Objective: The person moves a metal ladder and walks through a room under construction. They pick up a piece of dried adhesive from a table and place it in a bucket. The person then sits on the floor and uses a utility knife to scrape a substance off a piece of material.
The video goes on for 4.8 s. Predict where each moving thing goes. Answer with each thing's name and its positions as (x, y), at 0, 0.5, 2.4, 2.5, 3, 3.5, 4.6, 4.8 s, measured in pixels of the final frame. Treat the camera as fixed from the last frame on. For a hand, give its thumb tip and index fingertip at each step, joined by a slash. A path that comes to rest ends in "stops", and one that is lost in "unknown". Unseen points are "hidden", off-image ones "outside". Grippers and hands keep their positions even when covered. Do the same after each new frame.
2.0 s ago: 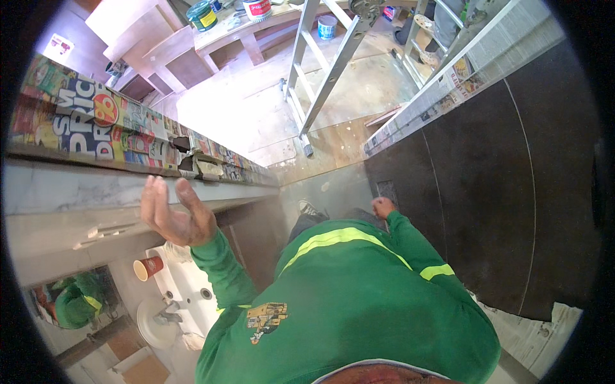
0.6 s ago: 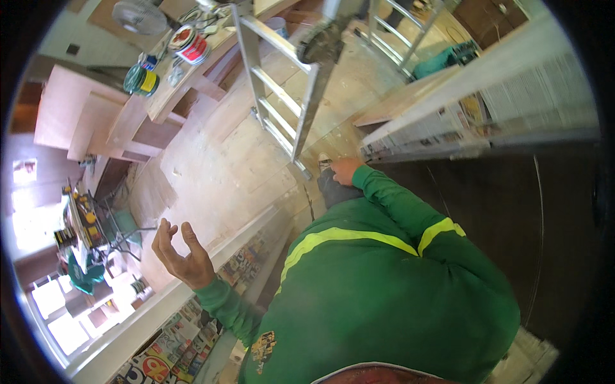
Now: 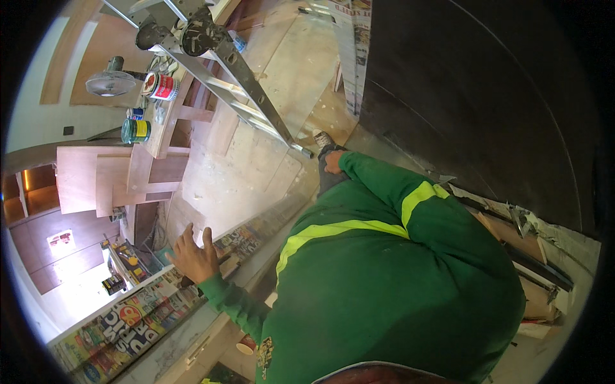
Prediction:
left hand: (204, 230)/(188, 226) (210, 229)/(192, 225) (205, 227)/(189, 225) (204, 226)/(189, 224) (203, 228)/(187, 225) (206, 225)/(189, 222) (201, 204)/(190, 204) (214, 216)/(205, 224)
right hand: (325, 171)/(331, 163) (328, 173)/(335, 167) (335, 163)/(343, 160) (336, 162)/(344, 159) (335, 165)/(342, 159) (338, 162)/(346, 157) (322, 143)/(327, 139) (290, 136)/(290, 134)

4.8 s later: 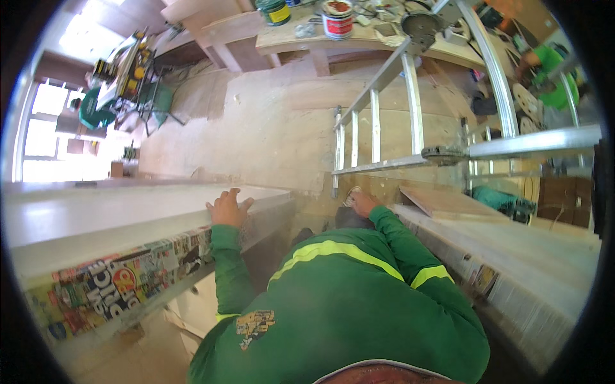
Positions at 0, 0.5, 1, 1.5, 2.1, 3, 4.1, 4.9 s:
aluminium folding ladder: (423, 110) (419, 107) (429, 82) (425, 120) (463, 124) hidden hidden hidden
left hand: (250, 199)/(235, 190) (304, 170)/(300, 156) (440, 151)/(438, 119) (254, 166)/(251, 163) (250, 174)/(255, 176) (254, 178)/(253, 176) (224, 135)/(224, 141) (164, 105)/(168, 108)
right hand: (352, 204)/(354, 200) (350, 169)/(354, 161) (351, 175)/(357, 167) (349, 171)/(355, 169) (375, 149)/(386, 148) (361, 119)/(368, 121) (272, 69)/(280, 67) (219, 53)/(223, 53)

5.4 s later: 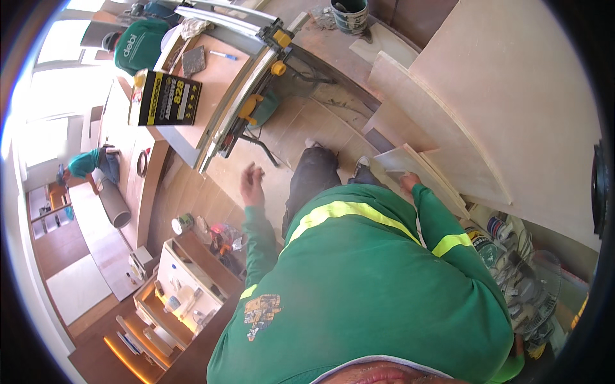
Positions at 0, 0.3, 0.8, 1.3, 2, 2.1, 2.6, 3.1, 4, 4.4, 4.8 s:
small dark green bucket with tools: (350, 15) (350, 15) (350, 15) (350, 15) (350, 15) (350, 15) (350, 15) (350, 15) (350, 15) (352, 11) outside
left hand: (260, 171)/(257, 163) (239, 77)/(234, 68) (243, 28)/(232, 19) (237, 19)/(231, 18) (229, 5)/(221, 5) (228, 4)/(221, 4) (227, 2)/(217, 6) (227, 3)/(217, 6) (226, 9)/(220, 5) stops
right hand: (401, 177)/(401, 180) (389, 162)/(389, 165) (372, 147)/(374, 151) (352, 102)/(358, 108) (374, 87)/(391, 92) (383, 75)/(401, 78) (382, 49)/(399, 40) (375, 55)/(391, 45) (357, 26)/(356, 37) (357, 21)/(356, 26) (302, 9)/(300, 16)

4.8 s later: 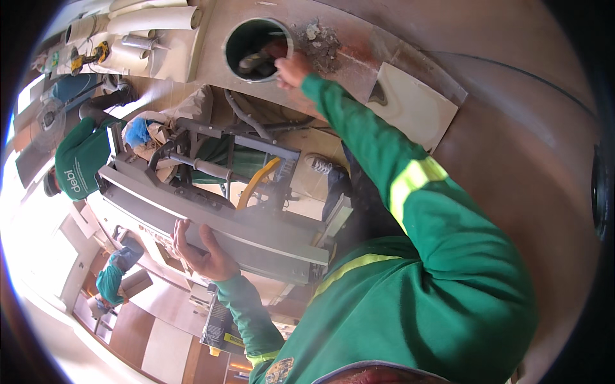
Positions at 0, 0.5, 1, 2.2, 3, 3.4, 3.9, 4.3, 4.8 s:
small dark green bucket with tools: (259, 50) (238, 51) stops
plastic sheet caked with dried putty: (317, 46) (317, 46) (314, 38) (341, 53) (351, 62) (321, 75) (169, 91) (158, 98) (164, 112)
left hand: (203, 227)/(183, 221) (204, 231)/(188, 223) (203, 229)/(188, 221) (204, 227)/(187, 220) (297, 149)/(238, 110) (328, 95)/(315, 67) (163, 119)/(161, 95) (128, 133)/(141, 104) (125, 141)/(133, 115)
right hand: (280, 62)/(280, 74) (259, 67)/(285, 58) (308, 46)/(350, 39) (344, 58)/(359, 45) (375, 63)/(364, 44) (342, 75)/(346, 40) (359, 52)/(366, 43) (328, 37)/(338, 20) (319, 46)/(319, 36)

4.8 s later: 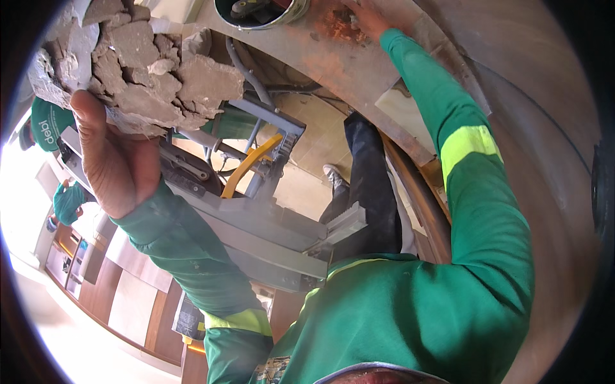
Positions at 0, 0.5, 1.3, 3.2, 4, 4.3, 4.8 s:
plastic sheet caked with dried putty: (135, 67) (144, 73) (147, 73) (144, 78) (140, 85) (142, 79) (147, 77)
left hand: (73, 118)/(92, 72) (76, 105)/(93, 68) (71, 106)/(95, 71) (68, 110)/(94, 73) (65, 115)/(86, 79) (62, 118)/(86, 77) (64, 112)/(88, 74)
right hand: (350, 12)/(353, 2) (351, 12)/(342, 1) (357, 29)/(340, 2) (355, 15)/outside (351, 1)/outside (349, 5)/outside (357, 3)/outside

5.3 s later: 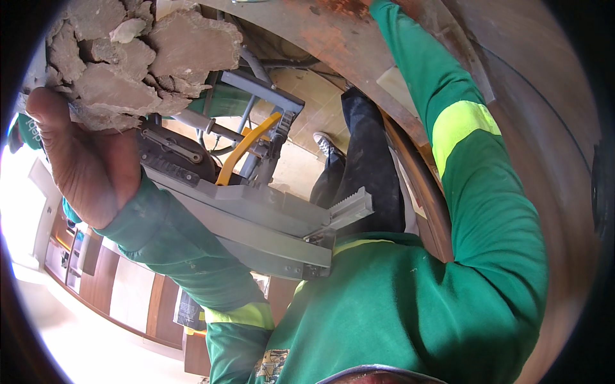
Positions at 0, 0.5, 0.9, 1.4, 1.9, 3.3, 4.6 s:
plastic sheet caked with dried putty: (130, 60) (116, 70) (127, 57) (138, 58) (141, 55) (132, 64) (114, 58)
left hand: (34, 117)/(61, 64) (35, 111)/(63, 61) (37, 113)/(64, 62) (35, 112)/(65, 61) (30, 136)/(57, 70) (33, 102)/(61, 66) (49, 113)/(60, 82)
right hand: outside outside outside outside outside outside (364, 6)/outside

